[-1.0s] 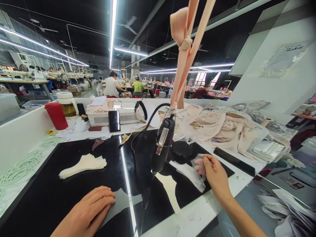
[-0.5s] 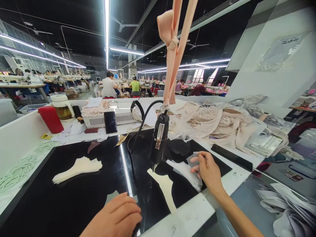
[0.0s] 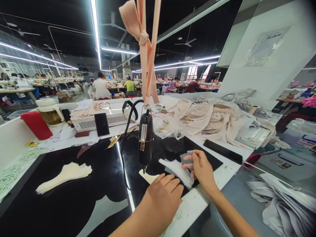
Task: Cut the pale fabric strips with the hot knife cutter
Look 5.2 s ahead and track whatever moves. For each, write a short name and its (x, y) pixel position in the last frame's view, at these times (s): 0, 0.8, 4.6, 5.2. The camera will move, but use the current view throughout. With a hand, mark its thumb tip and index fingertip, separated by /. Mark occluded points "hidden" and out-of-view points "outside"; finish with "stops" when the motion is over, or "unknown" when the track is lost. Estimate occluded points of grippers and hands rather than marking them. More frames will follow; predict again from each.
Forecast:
translucent pale fabric piece: (187, 160) (194, 174) (100, 225) (110, 218)
left hand: (181, 199)/(183, 191) (186, 193)/(188, 181) (98, 223)/(94, 226) outside/(108, 221)
right hand: (187, 153)/(187, 152) (196, 160)/(192, 164) unknown

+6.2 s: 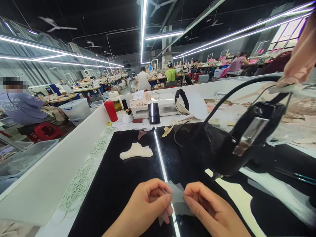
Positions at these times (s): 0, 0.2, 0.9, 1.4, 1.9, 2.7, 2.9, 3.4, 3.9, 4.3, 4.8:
black hot knife cutter: (249, 137) (249, 137) (249, 137) (249, 137) (249, 137) (249, 137) (249, 137) (249, 137) (241, 141) (207, 145) (200, 145)
translucent pale fabric piece: (176, 200) (174, 192) (171, 195) (171, 196) (171, 196) (172, 189) (172, 190) (178, 195) (183, 203) stops
left hand: (176, 198)/(171, 197) (168, 194)/(166, 187) (163, 192)/(165, 199) (162, 191)/(164, 200) (162, 193)/(163, 200) (177, 204)/(175, 197) (178, 205)/(176, 198) (185, 212)/(175, 199) (190, 219)/(179, 204) (194, 222)/(178, 205) (194, 222)/(179, 207)
right hand: (185, 194)/(186, 205) (181, 189)/(178, 195) (180, 192)/(175, 193) (180, 192)/(175, 194) (179, 192)/(174, 195) (179, 190)/(176, 195) (180, 192)/(176, 195) (201, 197)/(193, 185) (248, 139)/(226, 130) (192, 154)/(195, 140) (185, 155)/(190, 142)

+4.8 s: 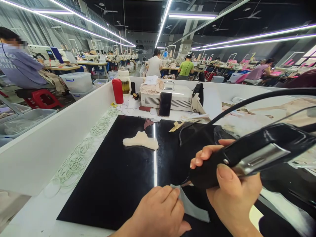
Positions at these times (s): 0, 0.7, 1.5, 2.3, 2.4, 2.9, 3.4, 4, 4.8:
black hot knife cutter: (249, 155) (252, 157) (249, 155) outside hidden hidden hidden hidden hidden
left hand: (194, 223)/(178, 204) (192, 221)/(178, 203) (192, 220)/(179, 203) (188, 222)/(180, 204) (188, 223)/(180, 204) (185, 220)/(181, 202) (186, 220)/(181, 202) (185, 218)/(180, 201) (187, 219)/(185, 198)
right hand: (217, 161)/(221, 146) (211, 158)/(215, 145) (209, 157)/(211, 143) (256, 185)/(247, 160) (273, 193)/(261, 166) (273, 202)/(261, 169) (292, 198)/(280, 169) (289, 196)/(277, 169) (264, 204)/(266, 176)

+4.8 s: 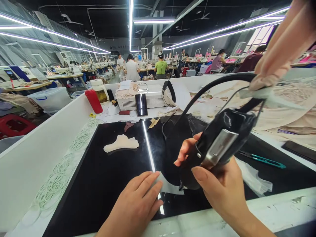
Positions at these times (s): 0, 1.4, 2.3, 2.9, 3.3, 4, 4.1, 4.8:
black hot knife cutter: (219, 146) (176, 150) (177, 152) (179, 150) (179, 151) (192, 136) stops
translucent pale fabric piece: (165, 185) (148, 199) (150, 201) (146, 198) (147, 198) (157, 189) (159, 189) (160, 189)
left hand: (164, 199)/(164, 183) (143, 200)/(146, 198) (145, 211)/(148, 203) (138, 206)/(143, 202) (140, 205)/(146, 198) (151, 199)/(156, 176) (154, 203)/(159, 177) (155, 217)/(161, 179)
right hand: (191, 166)/(195, 146) (151, 171)/(157, 148) (151, 169)/(157, 147) (153, 170)/(159, 148) (151, 167)/(158, 149) (168, 148)/(176, 135) (169, 148)/(175, 134) (171, 150)/(177, 136)

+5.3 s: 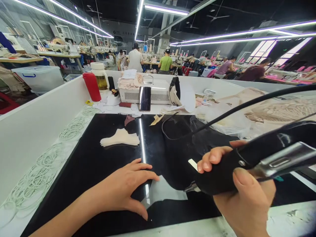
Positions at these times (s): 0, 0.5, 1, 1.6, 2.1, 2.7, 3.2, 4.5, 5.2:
black hot knife cutter: (262, 160) (263, 163) (267, 167) (264, 166) (233, 155) (199, 154) (200, 164) (213, 159) (211, 153)
translucent pale fabric piece: (161, 190) (161, 190) (160, 187) (160, 187) (158, 193) (159, 196) (157, 198) (151, 189) (148, 188)
left hand: (151, 222)/(160, 182) (150, 221)/(160, 181) (147, 217)/(157, 180) (147, 218)/(157, 179) (152, 230)/(161, 181) (154, 230)/(162, 181) (153, 232)/(162, 180) (136, 184)/(136, 188) (155, 228)/(158, 181)
right hand: (235, 163)/(234, 144) (234, 168)/(234, 149) (239, 170)/(237, 150) (233, 169)/(234, 151) (212, 167)/(209, 144) (181, 165)/(187, 142) (179, 176)/(182, 149) (201, 163)/(205, 142) (181, 162)/(188, 142)

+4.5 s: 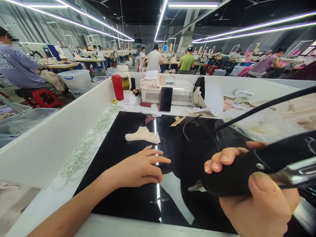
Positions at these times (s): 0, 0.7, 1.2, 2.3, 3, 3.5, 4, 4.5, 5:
black hot knife cutter: (264, 166) (259, 159) (257, 159) (244, 189) (252, 194) (266, 173) (245, 175) (256, 167) (252, 176)
translucent pale fabric piece: (172, 188) (169, 186) (169, 186) (171, 188) (173, 185) (179, 188) (177, 187) (182, 185) (182, 186)
left hand: (158, 180)/(157, 183) (176, 226)/(180, 182) (176, 225)/(181, 183) (177, 223)/(180, 188) (176, 198)/(178, 178) (171, 190)/(175, 191) (172, 200)/(177, 191) (176, 212)/(183, 199) (176, 213)/(184, 199)
right hand: (249, 168)/(249, 147) (218, 164)/(225, 145) (216, 163)/(224, 148) (233, 196)/(230, 165) (249, 203)/(238, 167) (250, 168)/(257, 149) (223, 180)/(227, 155) (230, 169)/(240, 151) (226, 176)/(231, 156)

